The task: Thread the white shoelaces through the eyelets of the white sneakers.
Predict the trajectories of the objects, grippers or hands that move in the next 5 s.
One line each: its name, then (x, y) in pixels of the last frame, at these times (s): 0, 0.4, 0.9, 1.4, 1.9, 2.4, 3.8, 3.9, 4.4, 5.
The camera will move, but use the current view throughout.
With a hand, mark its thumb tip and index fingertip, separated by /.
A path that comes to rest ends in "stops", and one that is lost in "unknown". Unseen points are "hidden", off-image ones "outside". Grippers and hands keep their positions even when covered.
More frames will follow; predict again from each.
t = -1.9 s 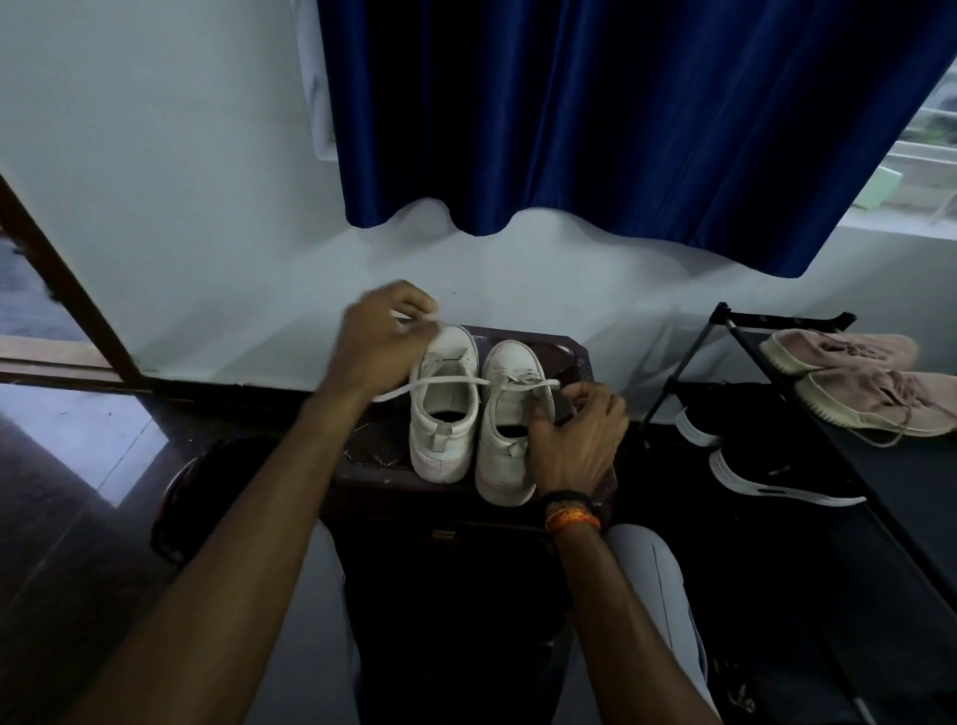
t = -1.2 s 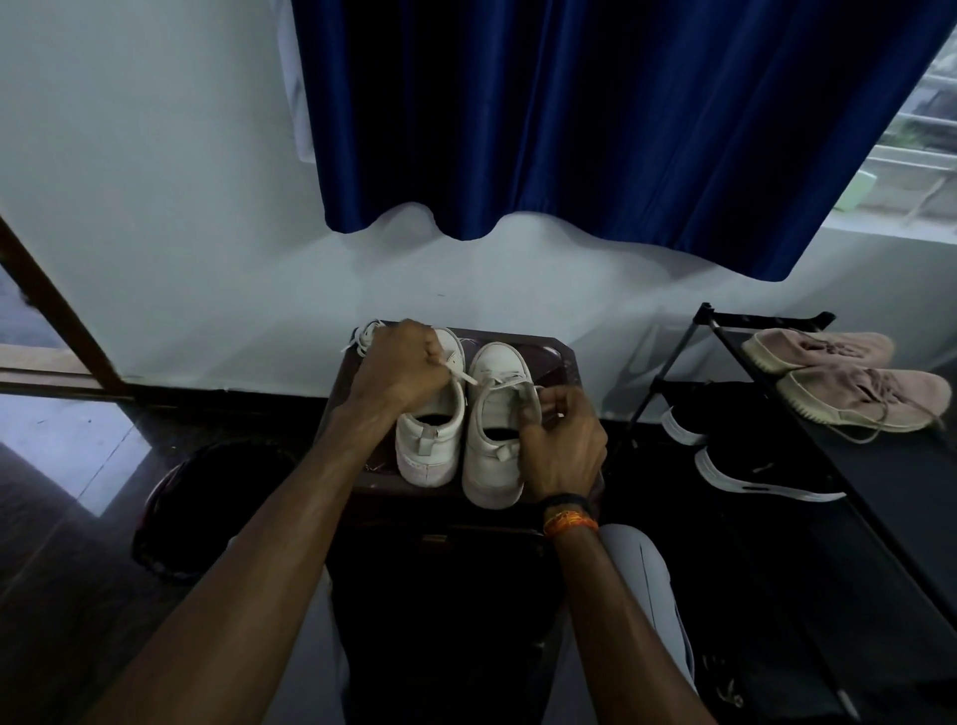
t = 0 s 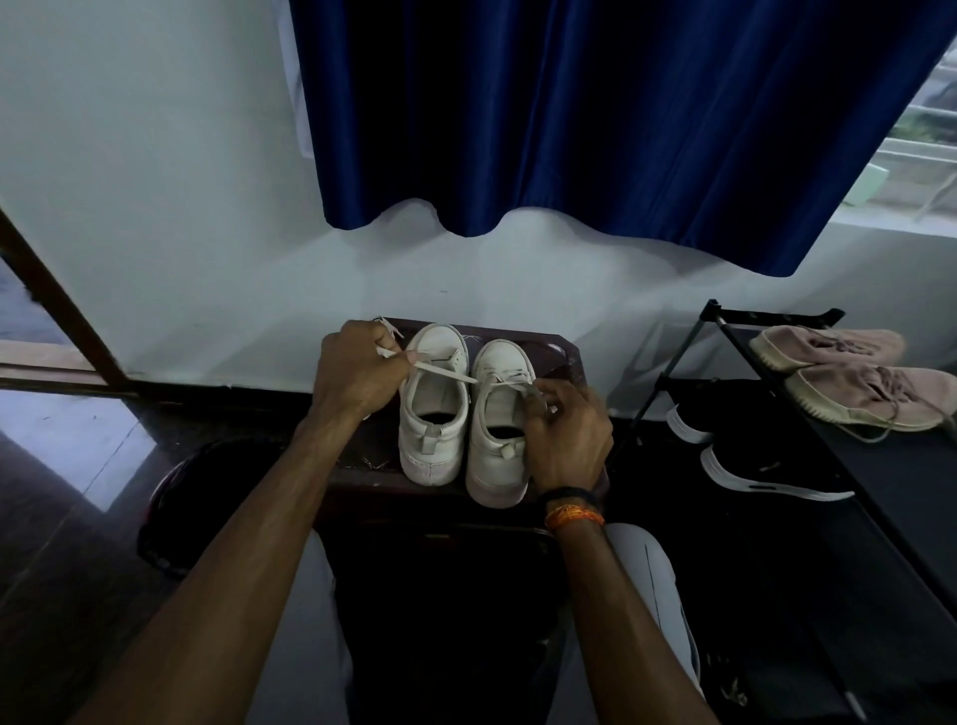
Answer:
white sneaker: (499, 425) (501, 424) (503, 424) (516, 421) (519, 422) (525, 436) (519, 435) (521, 437) (521, 440) (522, 449)
white shoelace: (470, 378) (483, 381) (505, 381) (495, 382) (512, 380) (539, 364) (527, 379) (535, 388) (527, 382) (540, 389)
left hand: (420, 351)/(401, 358) (449, 373)/(460, 364) (503, 400)/(495, 387) (476, 372)/(455, 386) (455, 333)/(460, 325) (553, 384)/(565, 366) (527, 429)/(543, 439) (516, 414)/(536, 408) (514, 396)/(531, 345) (532, 410)/(536, 420)
right hand: (532, 396)/(536, 388) (526, 396)/(533, 364) (526, 393)/(536, 380) (545, 392)/(551, 369) (594, 345)/(596, 332) (552, 362)/(544, 329) (554, 406)/(546, 403) (555, 410)/(547, 408) (534, 422)/(526, 414) (534, 425)/(533, 394)

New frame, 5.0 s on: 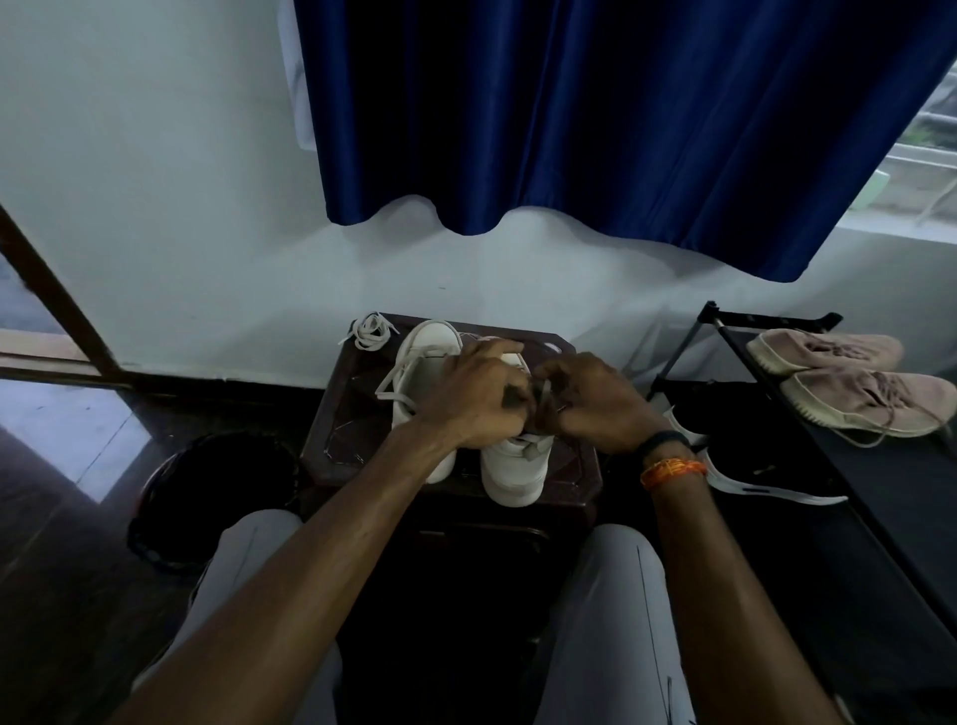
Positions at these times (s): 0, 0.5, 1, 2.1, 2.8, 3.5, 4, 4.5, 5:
left hand: (525, 409)/(529, 419) (553, 429)/(537, 426) (500, 412)/(506, 404) (511, 400)/(515, 392) (512, 389)/(515, 385) (513, 394)/(511, 391) (507, 396)/(507, 395) (519, 393)/(511, 390) (517, 393)/(511, 392)
right hand: (527, 424)/(527, 393) (550, 389)/(550, 372) (522, 417)/(527, 413) (524, 427)/(518, 429) (552, 407)/(546, 402) (511, 425)/(546, 361) (523, 402)/(539, 371) (563, 399)/(543, 381) (552, 410)/(541, 406)

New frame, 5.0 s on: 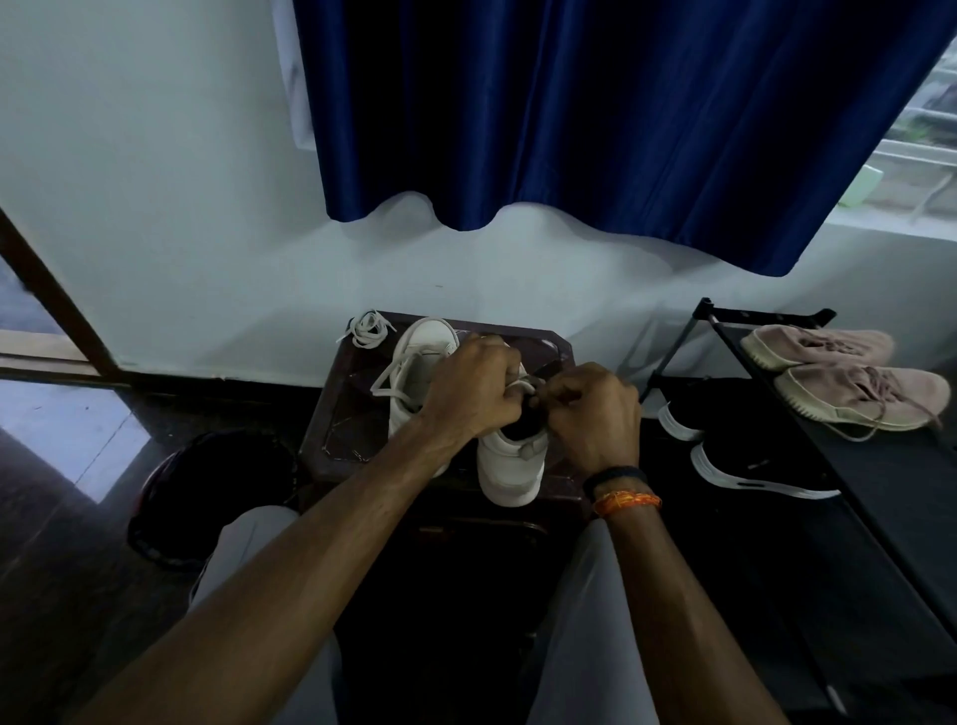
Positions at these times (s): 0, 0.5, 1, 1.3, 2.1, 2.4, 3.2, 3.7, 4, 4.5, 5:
white sneaker: (511, 437) (510, 436) (501, 423) (503, 423) (507, 429) (494, 437) (496, 424) (493, 417) stops
white shoelace: (525, 384) (528, 385) (486, 383) (490, 379) (519, 379) (523, 373) (509, 387) (490, 377) (487, 387) (504, 383) (499, 383)
left hand: (513, 388)/(507, 388) (510, 388)/(509, 384) (467, 413)/(455, 373) (473, 385)/(469, 388) (495, 383)/(499, 402) (505, 380)/(515, 393) (500, 407)/(507, 403) (471, 401)/(461, 374) (460, 406)/(462, 399) (494, 399)/(500, 395) (451, 388)/(466, 365)
right hand: (548, 405)/(537, 402) (543, 391)/(543, 377) (523, 414)/(515, 376) (530, 409)/(520, 396) (530, 388)/(534, 390) (536, 389)/(526, 368) (518, 390)/(509, 376) (520, 392)/(535, 381) (508, 408)/(518, 385) (521, 404)/(500, 393) (511, 403)/(502, 399)

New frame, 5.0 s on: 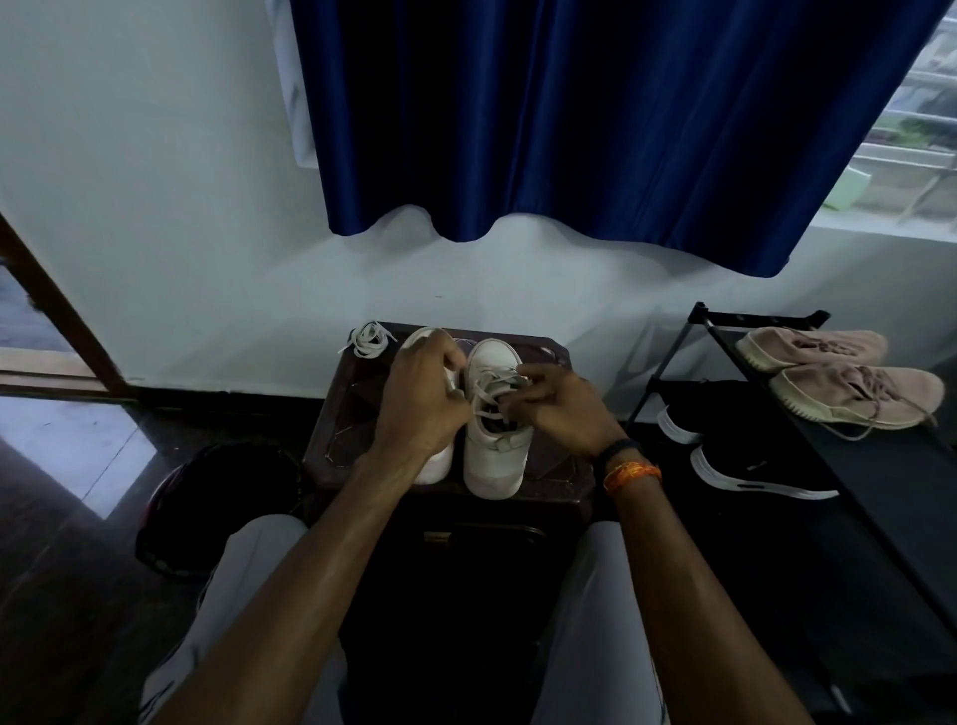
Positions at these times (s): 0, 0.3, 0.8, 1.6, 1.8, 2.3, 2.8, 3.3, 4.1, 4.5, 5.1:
white sneaker: (496, 420) (495, 419) (497, 419) (502, 419) (502, 420) (501, 419) (510, 407) (507, 346) (504, 347) (537, 397) (498, 417)
white shoelace: (495, 389) (494, 386) (493, 381) (494, 378) (495, 375) (494, 375) (511, 370) stops
white shoelace: (368, 339) (368, 339) (368, 339) (368, 339) (368, 339) (368, 339) (368, 339) (370, 336) (372, 333) (381, 303) (409, 331)
left hand: (449, 394)/(463, 372) (471, 419)/(472, 405) (479, 408)/(472, 399) (472, 416)/(471, 393) (467, 417)/(466, 393) (469, 419)/(466, 399) (497, 398)/(467, 377) (357, 353)/(361, 342) (340, 321)/(349, 322) (388, 204)/(395, 205) (418, 267)/(428, 264)
right hand: (508, 408)/(499, 404) (491, 420)/(486, 415) (506, 412)/(517, 397) (520, 395)/(522, 386) (517, 400)/(520, 386) (524, 391)/(524, 380) (536, 386)/(535, 370) (474, 385)/(461, 390) (465, 386)/(453, 384) (459, 355)/(457, 345) (436, 285)/(444, 271)

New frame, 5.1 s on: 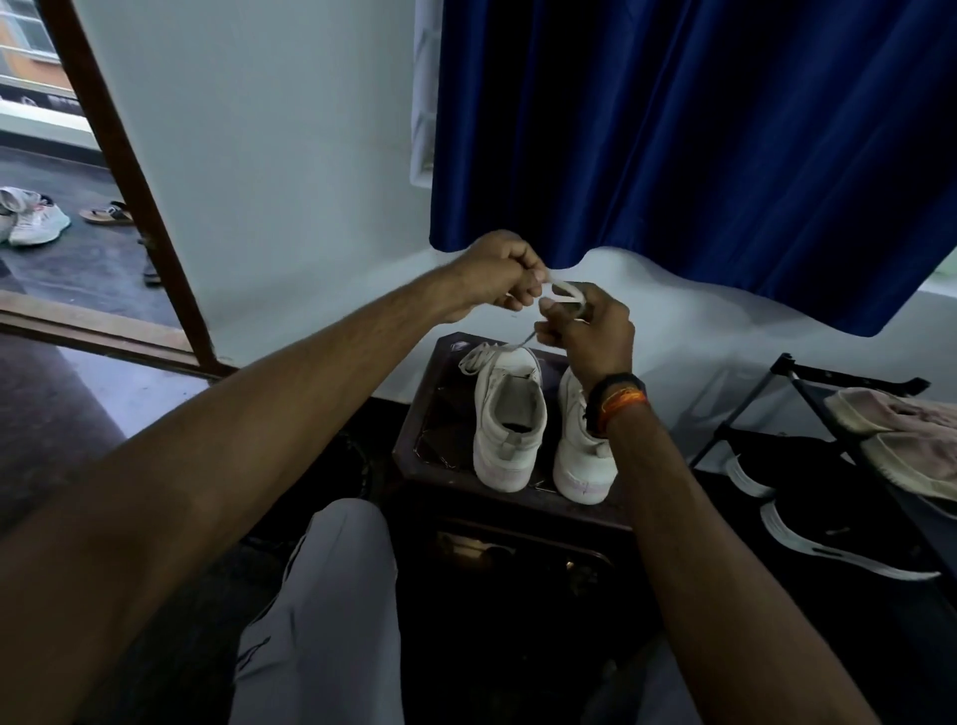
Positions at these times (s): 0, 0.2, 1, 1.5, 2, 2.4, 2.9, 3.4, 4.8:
white sneaker: (508, 419) (508, 419) (508, 419) (515, 393) (515, 395) (512, 396) (509, 396) (511, 400) (509, 405)
white shoelace: (516, 344) (510, 349) (532, 344) (516, 337) (503, 336) (495, 340) (495, 338) (496, 340) (484, 350)
left hand: (530, 286)/(540, 285) (541, 309)/(545, 308) (484, 367)/(482, 333) (528, 374)/(511, 360) (498, 371)/(496, 370) (485, 375)/(495, 367) (482, 376)/(491, 370) (492, 360)/(494, 367) (496, 377)/(484, 372)
right hand: (546, 305)/(554, 293) (538, 316)/(551, 284) (599, 285)/(579, 274) (529, 355)/(521, 348) (530, 368)/(529, 365) (512, 368)/(512, 364) (512, 360)/(508, 361) (508, 366)/(504, 366) (497, 345)/(493, 338)

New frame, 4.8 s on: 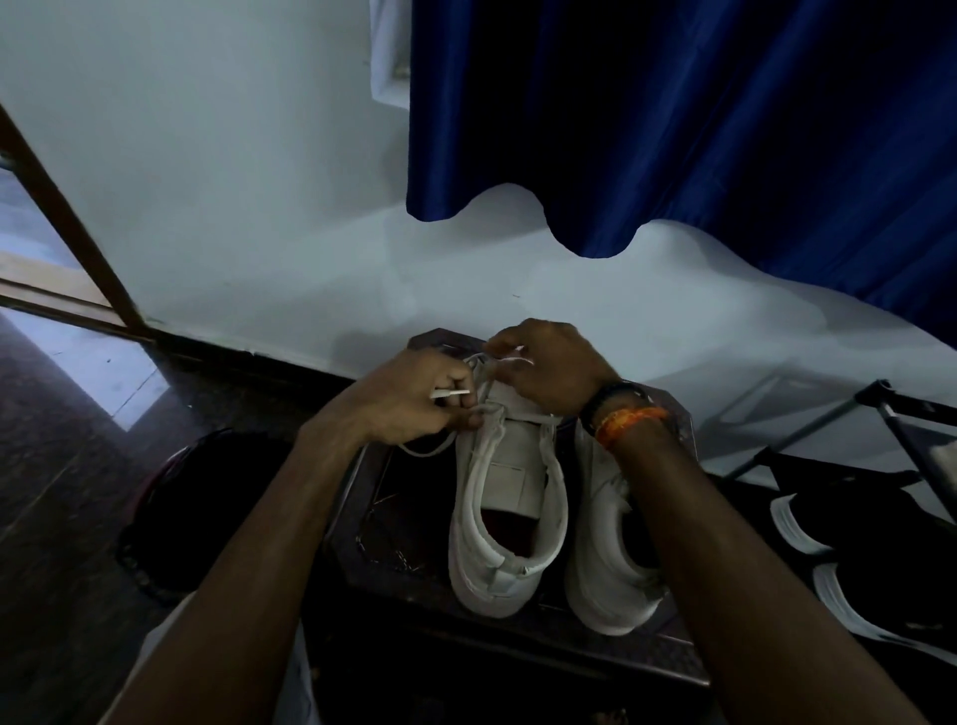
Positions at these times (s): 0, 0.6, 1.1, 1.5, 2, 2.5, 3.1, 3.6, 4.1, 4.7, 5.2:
white shoelace: (471, 381) (500, 395) (512, 397) (562, 384) (551, 392) (527, 355) (540, 384) (550, 381) (505, 365) (520, 368) (536, 383)
left hand: (488, 425)/(471, 415) (437, 329)/(435, 336) (393, 274)/(395, 286) (490, 406)/(469, 399) (436, 387)/(421, 395) (529, 368)/(524, 281) (526, 353)/(532, 308) (538, 368)/(538, 309) (489, 317)/(505, 327) (521, 373)/(532, 338) (530, 386)/(530, 381)
right hand: (492, 367)/(486, 351) (534, 300)/(542, 309) (635, 309)/(616, 289) (597, 299)/(576, 296) (591, 327)/(588, 354) (507, 331)/(510, 333) (521, 323)/(537, 355) (549, 322)/(521, 300) (558, 340)/(539, 320) (551, 384)/(538, 370) (548, 390)/(559, 378)

